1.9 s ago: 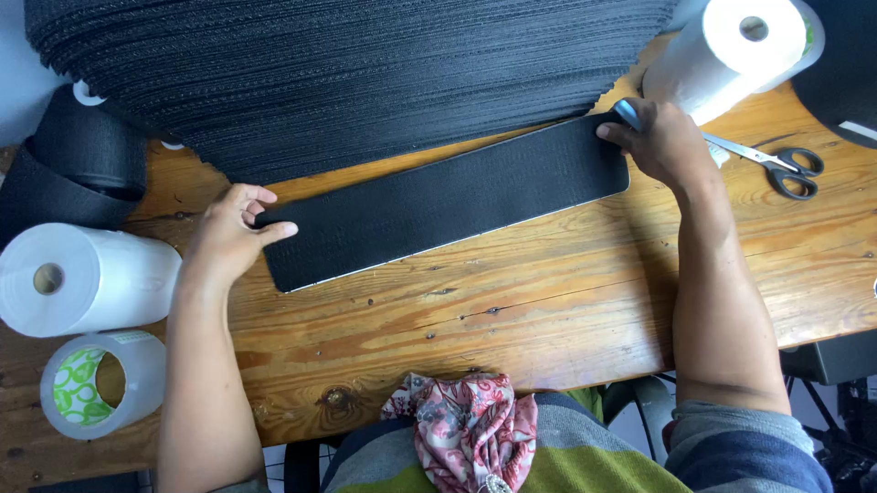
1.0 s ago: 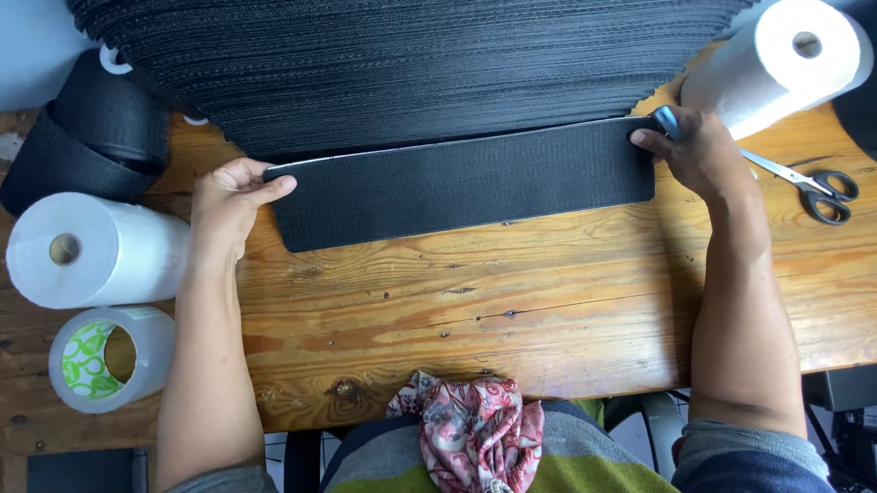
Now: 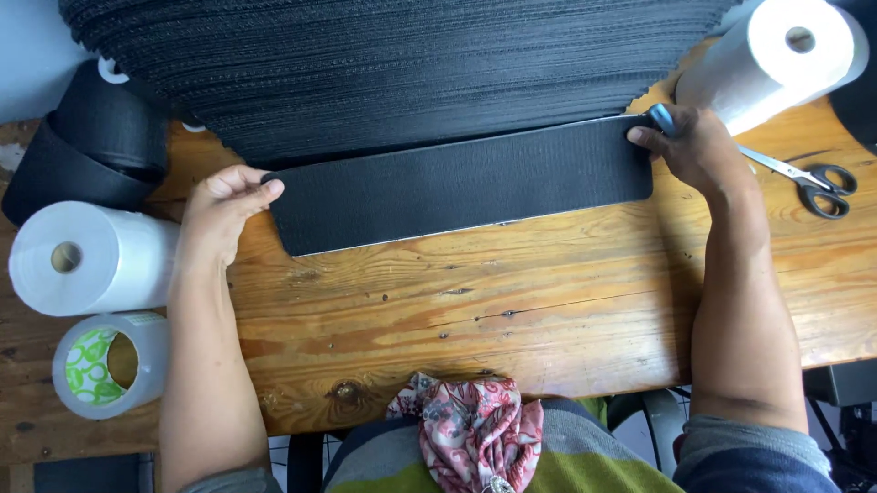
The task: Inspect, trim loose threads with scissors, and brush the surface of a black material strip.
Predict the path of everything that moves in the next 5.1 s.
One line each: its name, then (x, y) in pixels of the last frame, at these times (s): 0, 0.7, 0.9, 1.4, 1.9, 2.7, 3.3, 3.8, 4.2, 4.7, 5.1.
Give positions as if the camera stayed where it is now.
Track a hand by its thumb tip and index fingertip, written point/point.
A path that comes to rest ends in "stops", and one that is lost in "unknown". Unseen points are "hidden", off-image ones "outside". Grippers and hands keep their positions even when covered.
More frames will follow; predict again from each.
black strip with white backing: (463, 183) (443, 190) (443, 190) (443, 189) (448, 196) (404, 283) (383, 283) (386, 307) (385, 305) (378, 301) (379, 300)
light blue brush: (667, 123) (648, 133) (648, 132) (648, 131) (651, 133) (601, 173) (575, 181) (582, 167) stops
left hand: (276, 186)/(268, 180) (263, 180)/(256, 179) (261, 180)/(257, 178) (262, 183)/(256, 179) (266, 194)/(264, 194) (494, 200)/(486, 190) (476, 189)/(453, 207) (436, 191)/(423, 187) (423, 191)/(412, 203) (396, 185)/(403, 197) (408, 190)/(406, 191)
right hand: (631, 132)/(654, 151) (612, 144)/(634, 162) (611, 143)/(635, 163) (612, 143)/(632, 161) (611, 142)/(641, 162) (539, 192)/(566, 202) (501, 182)/(538, 200) (501, 182)/(518, 143) (481, 179)/(494, 180) (456, 192)/(469, 208) (468, 188)/(473, 210)

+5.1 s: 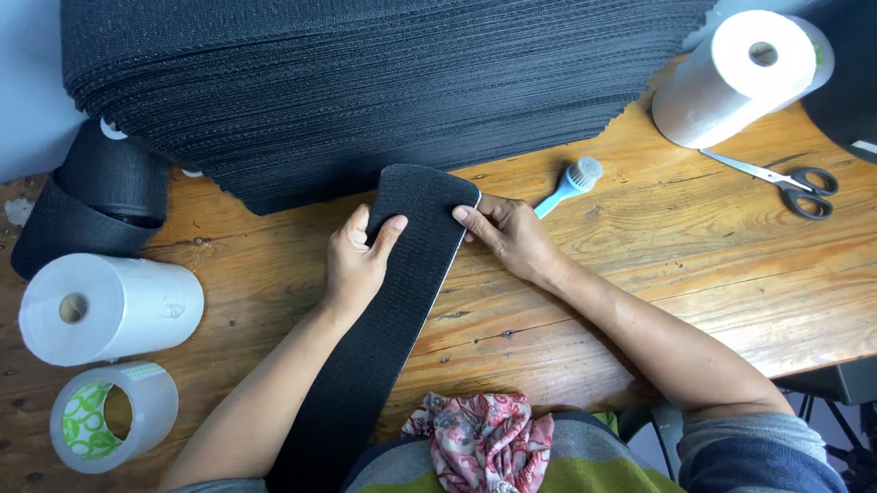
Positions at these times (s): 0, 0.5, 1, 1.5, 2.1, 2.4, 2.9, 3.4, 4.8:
left hand: (398, 219)/(396, 220) (399, 221)/(396, 219) (390, 219)/(396, 218) (410, 224)/(401, 238) (392, 223)/(391, 251) (386, 226)/(398, 238) (407, 224)/(394, 245) (400, 210)/(393, 242) (440, 227)/(414, 251)
right hand: (455, 213)/(462, 234) (456, 216)/(464, 236) (456, 219)/(464, 240) (457, 214)/(462, 237) (457, 219)/(461, 240) (456, 216)/(461, 242) (462, 220)/(465, 239) (473, 215)/(464, 223) (452, 200)/(446, 180)

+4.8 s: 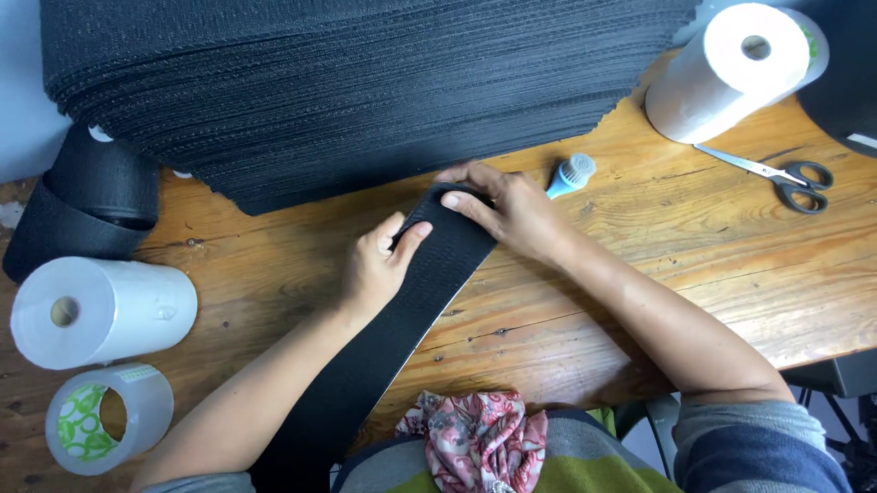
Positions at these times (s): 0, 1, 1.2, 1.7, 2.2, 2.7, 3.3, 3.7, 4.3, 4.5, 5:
black strip with white backing: (377, 336) (374, 330) (388, 316) (397, 277) (457, 206) (438, 173) (428, 160) stops
light blue brush: (563, 182) (599, 167) (671, 160) stops
left hand: (433, 225)/(407, 250) (428, 207)/(412, 216) (449, 213)/(434, 220) (466, 223)/(456, 178) (322, 259)/(313, 214) (255, 207)/(236, 196) (234, 190)/(219, 208) (224, 188)/(211, 188) (223, 195)/(216, 189) (225, 195)/(219, 188) (221, 202)/(220, 197)
right hand: (443, 198)/(438, 178) (552, 166)/(559, 159) (503, 178)/(502, 158) (511, 178)/(522, 195) (613, 118)/(608, 127) (615, 128)/(611, 133) (609, 129)/(602, 124) (609, 121)/(604, 114) (604, 124)/(600, 119) (604, 124)/(599, 118) (602, 116)/(599, 122)

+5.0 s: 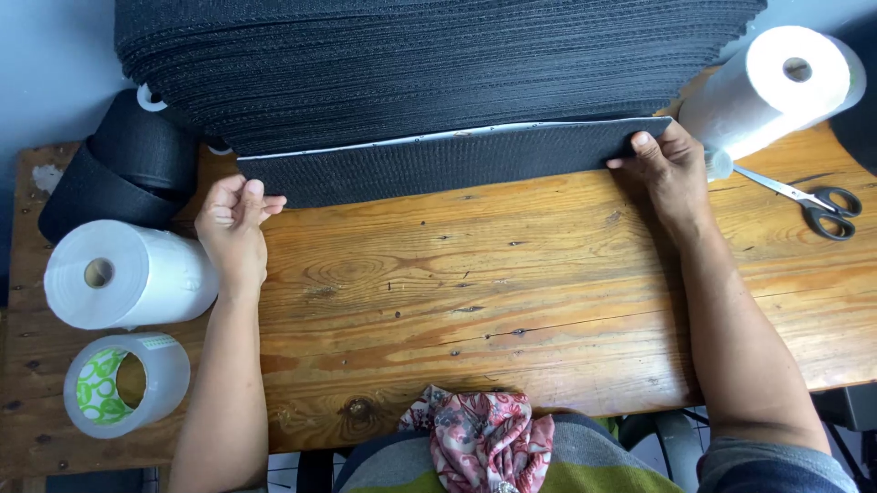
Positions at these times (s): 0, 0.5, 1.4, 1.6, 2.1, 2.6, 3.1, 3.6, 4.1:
black strip with white backing: (456, 160) (452, 159) (458, 231) (453, 246) (456, 248) (456, 247) (459, 265) (411, 333) (403, 325)
left hand: (254, 184)/(253, 180) (253, 183)/(255, 179) (276, 283)/(276, 294) (277, 311)/(277, 321) (283, 314)/(283, 324) (283, 314)/(283, 325) (287, 341)/(280, 360) (489, 239)/(466, 213) (476, 222)/(437, 247)
right hand: (636, 129)/(632, 135) (637, 124)/(632, 128) (627, 157)/(629, 161) (615, 164)/(612, 167) (611, 168)/(609, 168) (610, 165)/(616, 175) (604, 170)/(602, 172) (523, 211)/(522, 207) (508, 212)/(505, 212)

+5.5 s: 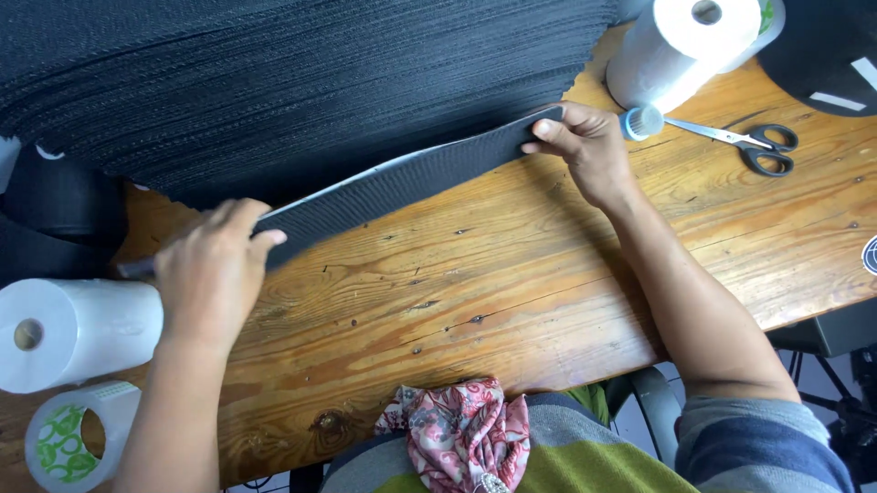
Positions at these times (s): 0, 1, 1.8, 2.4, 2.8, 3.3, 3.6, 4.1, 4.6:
black strip with white backing: (363, 196) (338, 177) (328, 187) (305, 235) (344, 193) (366, 157) (366, 159) (359, 163) (354, 173)
left hand: (278, 239)/(259, 224) (202, 199)/(200, 194) (224, 197)/(226, 186) (437, 165)/(425, 143) (292, 212)/(285, 187) (199, 191)/(170, 197) (203, 216)/(155, 191) (188, 210)/(155, 207) (160, 207)/(148, 198)
right hand: (535, 124)/(530, 126) (524, 121)/(515, 126) (511, 131)/(502, 135) (501, 150)/(489, 144) (527, 128)/(519, 123) (560, 101)/(555, 105) (561, 98)/(556, 107) (545, 111)/(543, 110) (546, 114)/(547, 107)

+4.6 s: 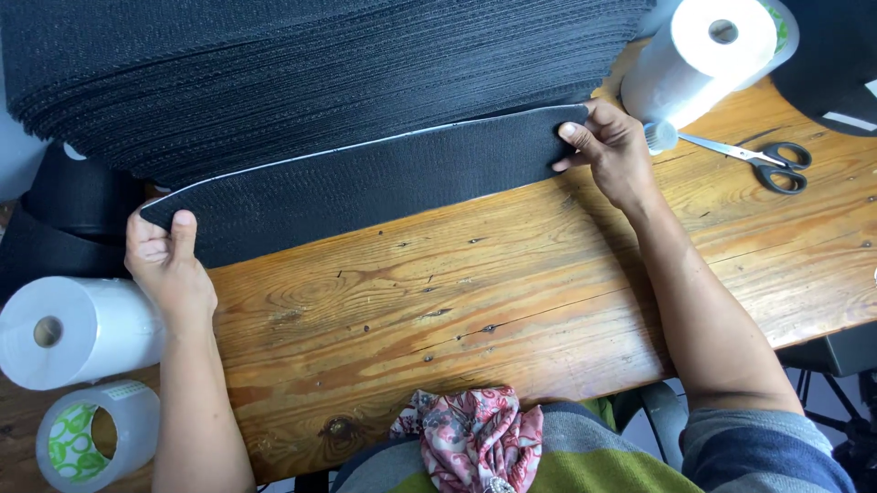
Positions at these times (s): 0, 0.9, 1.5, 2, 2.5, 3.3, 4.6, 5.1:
black strip with white backing: (373, 182) (380, 176) (387, 184) (387, 184) (389, 187) (395, 191) (394, 334) (380, 334)
left hand: (182, 211)/(171, 202) (193, 211)/(182, 218) (192, 218)/(174, 209) (196, 220)/(188, 216) (199, 219)/(193, 219) (205, 227)/(179, 250) (473, 228)/(465, 190) (468, 224)/(455, 225)
right hand: (563, 128)/(564, 121) (570, 122)/(576, 123) (567, 132)/(573, 133) (570, 129)/(576, 137) (570, 129)/(571, 136) (582, 132)/(585, 134) (499, 211)/(504, 215) (485, 223)/(488, 229)

